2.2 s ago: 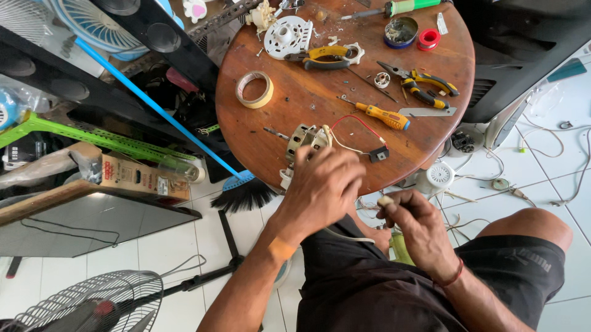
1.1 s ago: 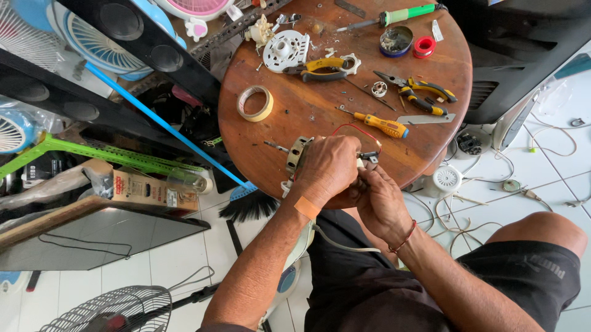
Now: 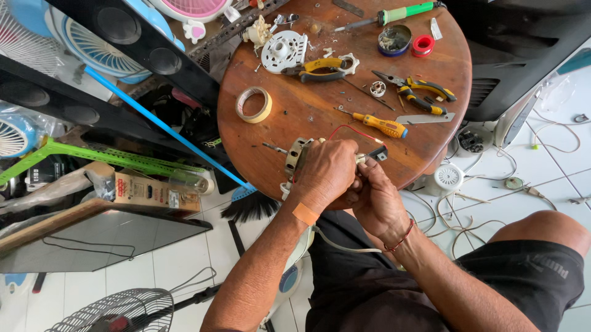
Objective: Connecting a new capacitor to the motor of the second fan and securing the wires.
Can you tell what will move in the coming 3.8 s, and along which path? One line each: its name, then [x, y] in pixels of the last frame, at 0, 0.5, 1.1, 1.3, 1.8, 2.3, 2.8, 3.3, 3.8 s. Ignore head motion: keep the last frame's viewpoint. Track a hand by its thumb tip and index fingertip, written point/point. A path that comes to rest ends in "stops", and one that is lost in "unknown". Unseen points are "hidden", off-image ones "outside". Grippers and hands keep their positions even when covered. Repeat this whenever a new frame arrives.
black rectangular capacitor: [378, 154] [378, 154] [374, 167] [378, 168] [386, 166] [381, 168] hidden hidden hidden
right hand: [359, 165]/[358, 164] [363, 166]/[364, 162] [363, 171]/[360, 150] [357, 171]/[353, 163] [364, 166]/[363, 162] [367, 165]/[364, 159] [360, 165]/[358, 165] [361, 167]/[364, 161] [364, 168]/[365, 160]

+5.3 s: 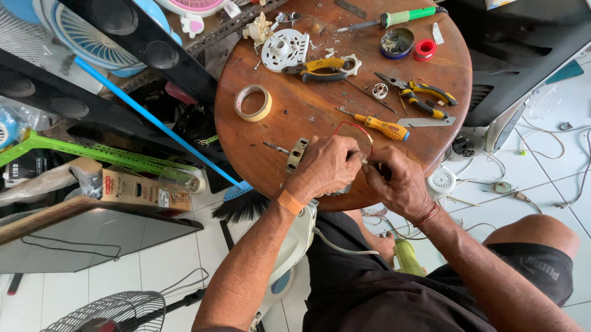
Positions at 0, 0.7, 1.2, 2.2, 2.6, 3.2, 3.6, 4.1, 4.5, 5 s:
black rectangular capacitor: [385, 172] hidden hidden hidden [365, 183] hidden hidden hidden [376, 168] [385, 167]
left hand: [361, 145]/[356, 166] [357, 161]/[365, 144] [354, 164]/[356, 164] [364, 166]/[350, 169] [361, 159]/[358, 165] [366, 147]/[356, 160] [358, 159]/[357, 148] [356, 163]/[356, 158] [358, 160]/[355, 156] [360, 162]/[356, 166]
right hand: [365, 168]/[369, 159] [366, 162]/[369, 156] [365, 165]/[368, 160] [367, 167]/[365, 165] [366, 162]/[367, 161] [362, 166]/[366, 158] [364, 159]/[365, 154] [363, 162]/[367, 157] [363, 177]/[380, 144] [372, 171]/[384, 149]

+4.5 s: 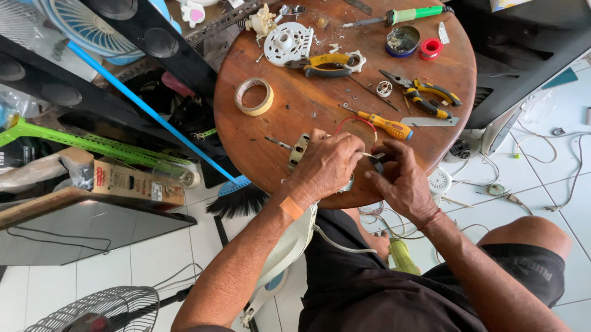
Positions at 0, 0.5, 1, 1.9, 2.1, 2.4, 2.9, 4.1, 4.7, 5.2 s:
black rectangular capacitor: [379, 166] [388, 165] [391, 167] [374, 175] [372, 166] [356, 159] [327, 171] [355, 181] stops
fan motor with white mounting base: [311, 158] [311, 158] [311, 162] [306, 160] [304, 165] [307, 171] [305, 185] [317, 187] stops
small piece of masking tape: [367, 154] [366, 155] [366, 155] [357, 150] [350, 145] [339, 142] hidden hidden [350, 170] [351, 170]
left hand: [361, 156]/[359, 153] [364, 159]/[360, 163] [327, 169]/[296, 136] [325, 170]/[287, 137] [321, 179]/[290, 145] [306, 181]/[297, 154] [310, 194]/[296, 169] [337, 196]/[299, 168] [330, 195]/[286, 164] [326, 199]/[336, 188]
right hand: [366, 175]/[384, 141] [375, 168]/[388, 146] [386, 172]/[396, 150] [380, 161]/[373, 151] [379, 165]/[370, 147] [361, 174]/[353, 149] [331, 174]/[329, 171] [367, 178]/[355, 175] [356, 191]/[358, 173] [355, 191]/[357, 165]

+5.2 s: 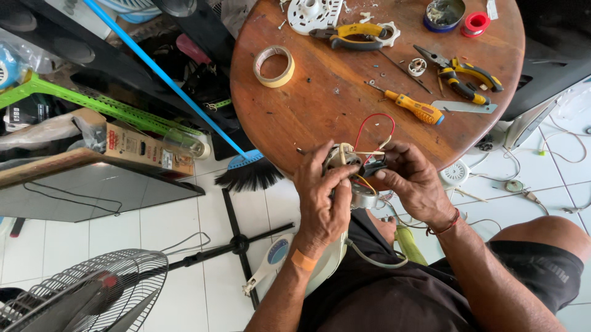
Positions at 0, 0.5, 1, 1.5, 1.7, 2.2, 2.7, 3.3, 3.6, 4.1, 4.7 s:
black rectangular capacitor: [374, 168] [375, 169] [367, 163] [362, 164] [361, 163] [362, 163] [368, 167] [382, 163] [382, 170] [376, 174] [369, 179]
small piece of masking tape: [372, 153] [372, 147] hidden hidden hidden hidden hidden hidden [375, 147] [365, 177] hidden
left hand: [346, 181]/[357, 170] [369, 185]/[359, 160] [360, 188]/[342, 145] [349, 169]/[340, 139] [351, 170]/[346, 140] [350, 168]/[348, 141] [356, 165]/[348, 142] [351, 152]/[349, 140] [354, 154]/[349, 140] [343, 151]/[348, 142] [346, 153]/[349, 141]
right hand: [374, 176]/[379, 149] [384, 167]/[387, 148] [371, 154]/[373, 158] [365, 151]/[366, 154] [363, 152]/[365, 155] [373, 169]/[379, 152] [365, 174]/[360, 153] [378, 180]/[382, 155] [382, 173]/[386, 156] [378, 176]/[372, 161] [372, 182]/[364, 168]

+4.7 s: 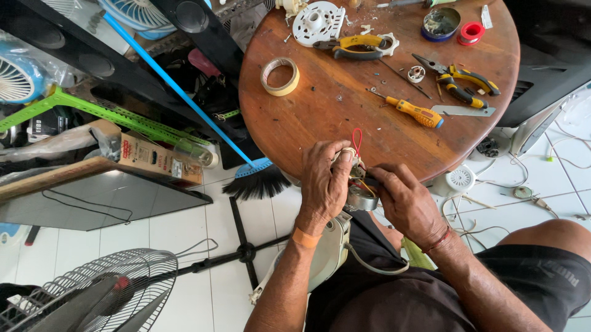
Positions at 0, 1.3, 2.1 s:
left hand: [348, 154]/[351, 143] [364, 160]/[353, 146] [360, 166]/[352, 146]

